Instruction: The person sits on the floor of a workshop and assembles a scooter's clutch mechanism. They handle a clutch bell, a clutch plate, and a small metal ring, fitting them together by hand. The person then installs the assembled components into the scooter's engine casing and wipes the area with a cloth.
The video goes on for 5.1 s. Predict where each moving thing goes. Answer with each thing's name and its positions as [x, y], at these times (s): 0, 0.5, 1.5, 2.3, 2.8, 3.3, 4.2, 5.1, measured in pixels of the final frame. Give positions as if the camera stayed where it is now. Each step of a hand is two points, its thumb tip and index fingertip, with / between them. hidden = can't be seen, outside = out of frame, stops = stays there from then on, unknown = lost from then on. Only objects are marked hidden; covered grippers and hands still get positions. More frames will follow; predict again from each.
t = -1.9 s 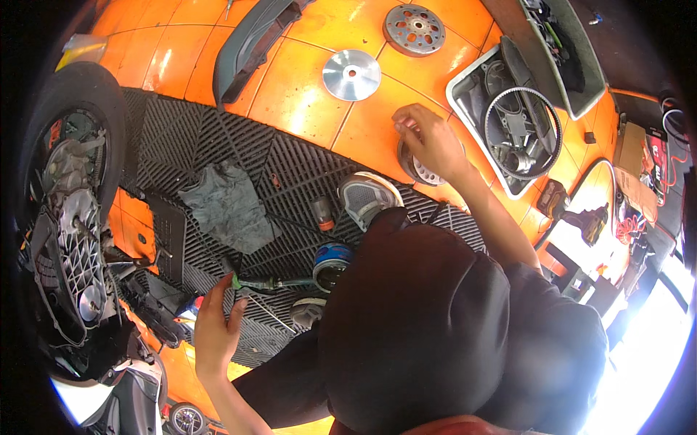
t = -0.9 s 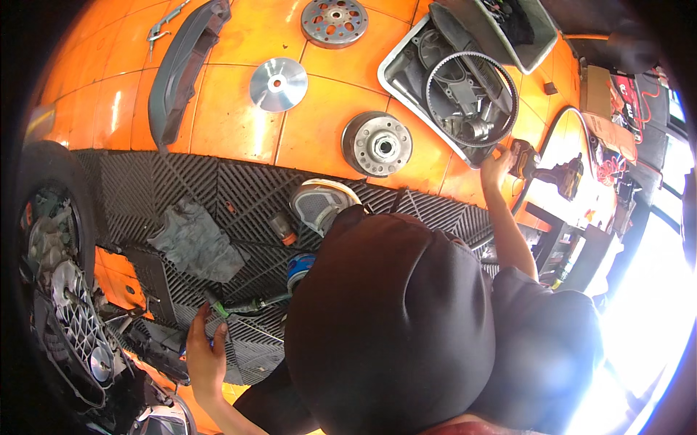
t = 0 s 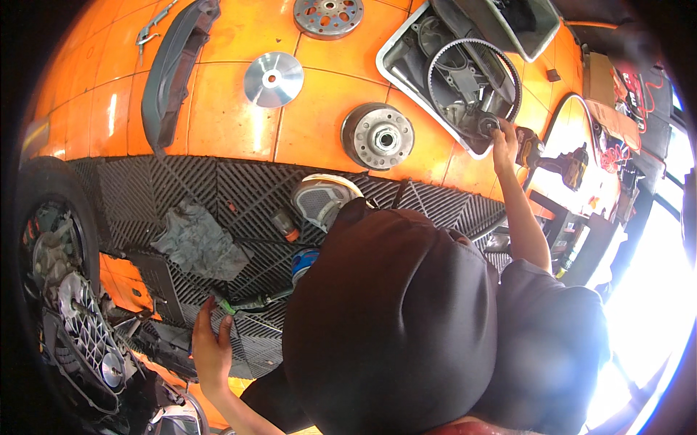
small metal ring: [489, 125] [474, 140] [460, 136] [459, 124] [348, 133] [335, 139] [326, 157] [292, 161]
left hand: [226, 317]/[211, 299] [225, 313]/[212, 295] [227, 314]/[214, 298] [242, 288]/[234, 270] [348, 150]/[347, 139] [319, 147]/[307, 139] [341, 154]/[327, 154] [305, 157]/[294, 158]
right hand: [495, 130]/[495, 120] [477, 146]/[481, 134] [454, 137]/[456, 129] [455, 124]/[453, 120] [360, 136]/[360, 124] [352, 122]/[324, 129] [453, 120]/[470, 106] [476, 129]/[477, 125]

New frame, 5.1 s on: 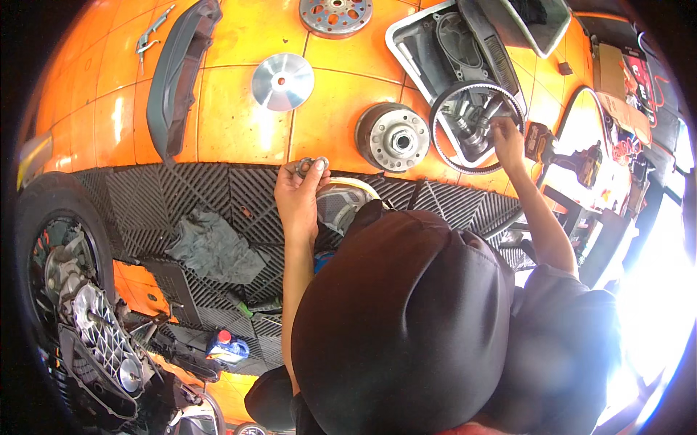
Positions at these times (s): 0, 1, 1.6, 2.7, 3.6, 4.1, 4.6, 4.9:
black toothed drive belt: [477, 128] [488, 112] [489, 108] [489, 111] [470, 123] stops
small metal ring: [306, 166] [306, 168] [308, 168] [306, 169] [311, 169] [315, 168] [313, 169] [293, 173]
right hand: [491, 126]/[491, 121] [516, 74]/[506, 79] [517, 74]/[509, 75] [491, 79]/[487, 74] [448, 91]/[447, 80] [444, 93]/[445, 76] [446, 99]/[450, 90] [464, 118]/[467, 108]

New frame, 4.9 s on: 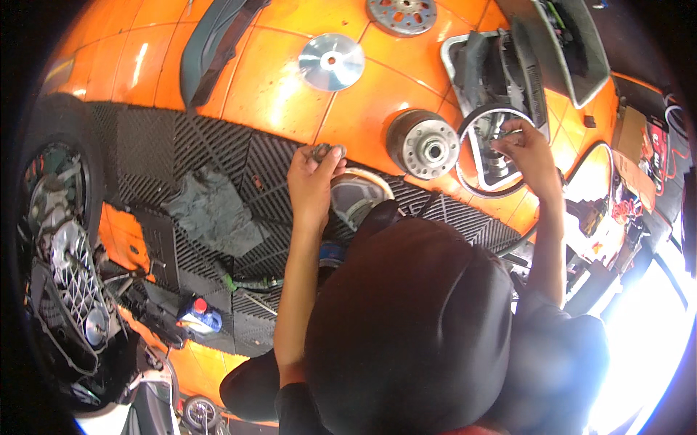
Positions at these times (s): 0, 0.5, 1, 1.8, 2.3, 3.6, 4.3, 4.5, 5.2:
small metal ring: [321, 152] [169, 275] outside [174, 433] [172, 433] [173, 433] [172, 429] [167, 425] [154, 404]
left hand: [338, 150]/[326, 151] [205, 215]/[202, 213] [164, 414]/[160, 405] [152, 394]/[157, 387] [149, 394]/[154, 385] [152, 392]/[156, 382] [148, 390]/[152, 382] [149, 386]/[152, 378] [136, 367]/[134, 347]
right hand: [496, 143]/[499, 135] [243, 171]/[258, 166] [117, 337]/[112, 320] [96, 302]/[96, 298] [93, 299]/[92, 296] [90, 293]/[93, 293] [87, 299]/[99, 298] [106, 323]/[118, 313] [132, 353]/[131, 341]

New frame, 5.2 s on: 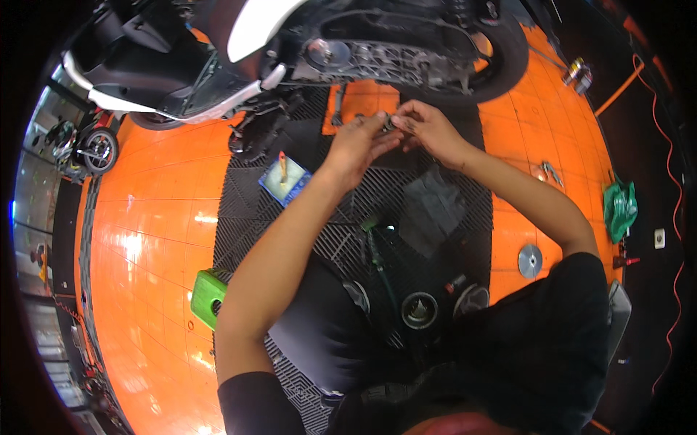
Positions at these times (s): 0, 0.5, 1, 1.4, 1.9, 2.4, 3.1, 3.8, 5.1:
black toothed drive belt: hidden hidden hidden hidden hidden hidden [541, 365] [541, 365] [521, 376]
small metal ring: [388, 124] [434, 162] [511, 236] [511, 257] stops
left hand: [382, 113]/[389, 120] [419, 147]/[421, 161] [432, 225]/[417, 213] [433, 224]/[420, 207] [435, 235]/[424, 212] [445, 249]/[437, 222] [426, 263]/[428, 229] [403, 234]/[412, 212] [522, 237]/[520, 223]
right hand: [396, 117]/[394, 120] [423, 153]/[417, 146] [504, 237]/[507, 237] [503, 258]/[502, 252] [505, 230]/[512, 229] [510, 212]/[509, 210] [476, 184]/[478, 184] [548, 355]/[564, 353] [544, 378]/[539, 377]

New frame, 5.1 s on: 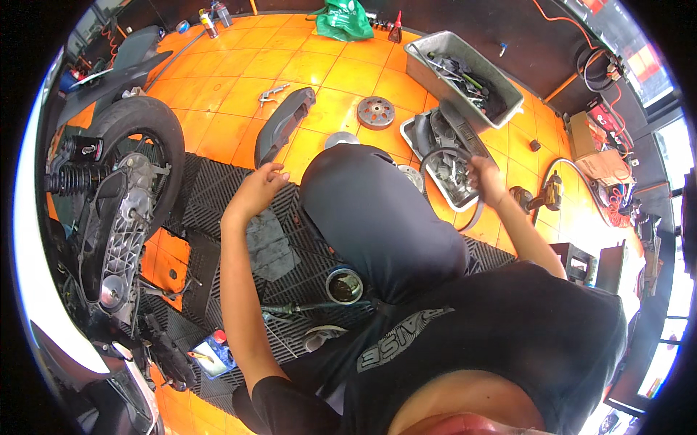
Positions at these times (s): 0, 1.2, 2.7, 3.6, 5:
black toothed drive belt: [452, 190] [161, 169] [157, 191] [149, 187] [118, 275]
left hand: [284, 180]/[276, 173] [138, 163]/[132, 174] [119, 220]/[125, 209] [158, 186]/[138, 180] [247, 287]/[231, 279]
right hand: [465, 164]/[462, 168] [132, 155]/[147, 136] [146, 116]/[136, 112] [134, 169]/[142, 171] [116, 240]/[120, 238]

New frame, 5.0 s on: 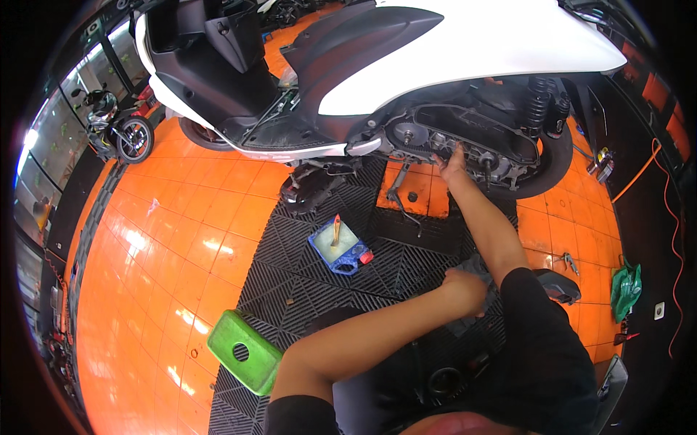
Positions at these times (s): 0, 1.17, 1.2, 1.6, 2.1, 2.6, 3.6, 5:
black toothed drive belt: [423, 138] [418, 140] [415, 140] [421, 140] [421, 140] [417, 140] [415, 142] [470, 169]
left hand: [478, 317]/[473, 294] [489, 329]/[480, 308] [488, 329]/[478, 309] [483, 331]/[475, 308] [487, 332]/[479, 308] [489, 333]/[482, 312] [484, 335]/[481, 316] [505, 343]/[510, 319]
right hand: [458, 139]/[454, 141] [453, 133]/[444, 142] [451, 132]/[441, 142] [455, 132]/[443, 144] [462, 137]/[454, 142] [456, 133]/[448, 141] [455, 135]/[440, 145] [537, 339]/[557, 344]

